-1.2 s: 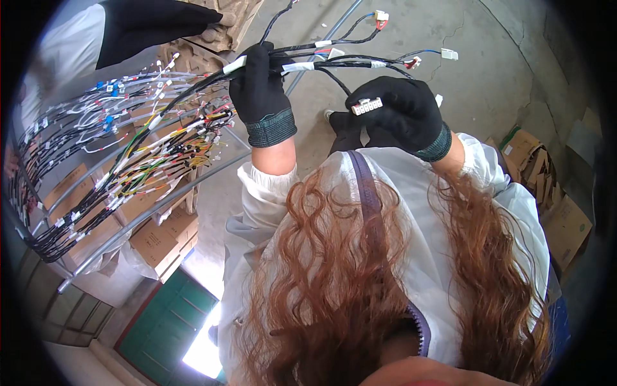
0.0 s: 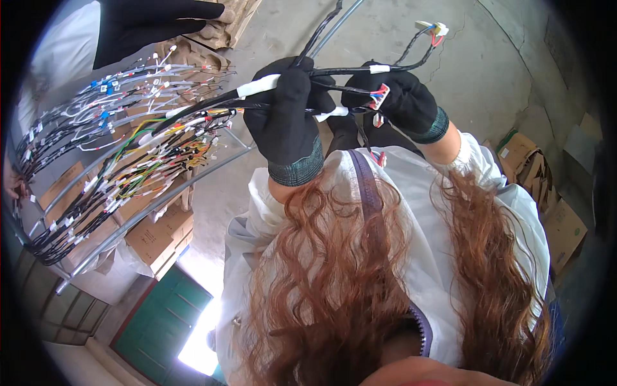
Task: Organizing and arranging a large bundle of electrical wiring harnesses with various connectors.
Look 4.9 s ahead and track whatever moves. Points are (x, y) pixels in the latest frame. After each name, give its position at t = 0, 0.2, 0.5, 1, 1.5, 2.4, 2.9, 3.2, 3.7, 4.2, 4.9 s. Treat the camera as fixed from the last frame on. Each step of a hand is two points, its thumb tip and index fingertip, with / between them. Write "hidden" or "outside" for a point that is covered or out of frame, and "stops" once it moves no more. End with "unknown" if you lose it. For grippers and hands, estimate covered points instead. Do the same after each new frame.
black wiring harness with white connectors: (314, 85) (312, 85) (296, 79) (290, 73) (278, 100) (276, 117) (273, 103) (261, 88) (248, 97) (242, 104) (284, 119)
left hand: (293, 74)/(297, 61) (292, 74)/(297, 60) (274, 71)/(282, 61) (272, 69)/(280, 62) (237, 101)/(250, 91) (244, 111)/(251, 105) (244, 99)/(249, 93) (218, 82)/(228, 73) (205, 92)/(216, 85) (199, 98)/(209, 90) (312, 105)/(305, 89)
right hand: (385, 92)/(359, 79) (384, 94)/(360, 79) (377, 103)/(360, 75) (343, 110)/(327, 97) (375, 33)/(349, 29) (306, 110)/(302, 86) (323, 110)/(320, 82) (442, 54)/(433, 45) (322, 79)/(312, 50) (342, 59)/(318, 70) (319, 111)/(314, 65)

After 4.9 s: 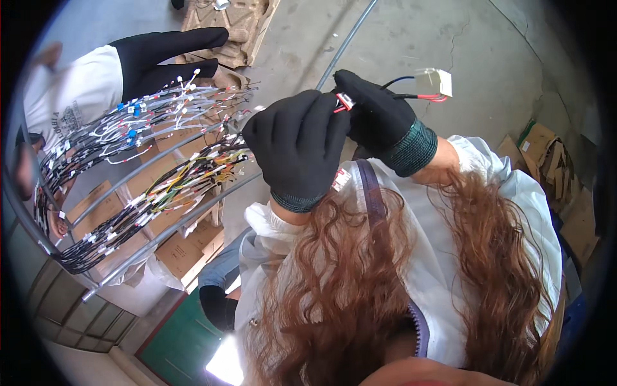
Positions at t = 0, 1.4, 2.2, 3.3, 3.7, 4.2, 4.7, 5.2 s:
black wiring harness with white connectors: (313, 130) (332, 149) (327, 161) (331, 200) (326, 194) (310, 180) (311, 158) (302, 154)
left hand: (339, 115)/(332, 99) (340, 141)/(328, 124) (336, 147)/(327, 124) (344, 178)/(334, 158) (342, 180)/(327, 163) (338, 168)/(312, 137) (324, 147)/(328, 134) (324, 143)/(327, 127)
right hand: (345, 120)/(336, 76) (349, 129)/(330, 114) (351, 128)/(336, 134) (356, 158)/(328, 159) (348, 159)/(329, 162) (343, 152)/(316, 137) (332, 162)/(328, 143) (335, 130)/(333, 129)

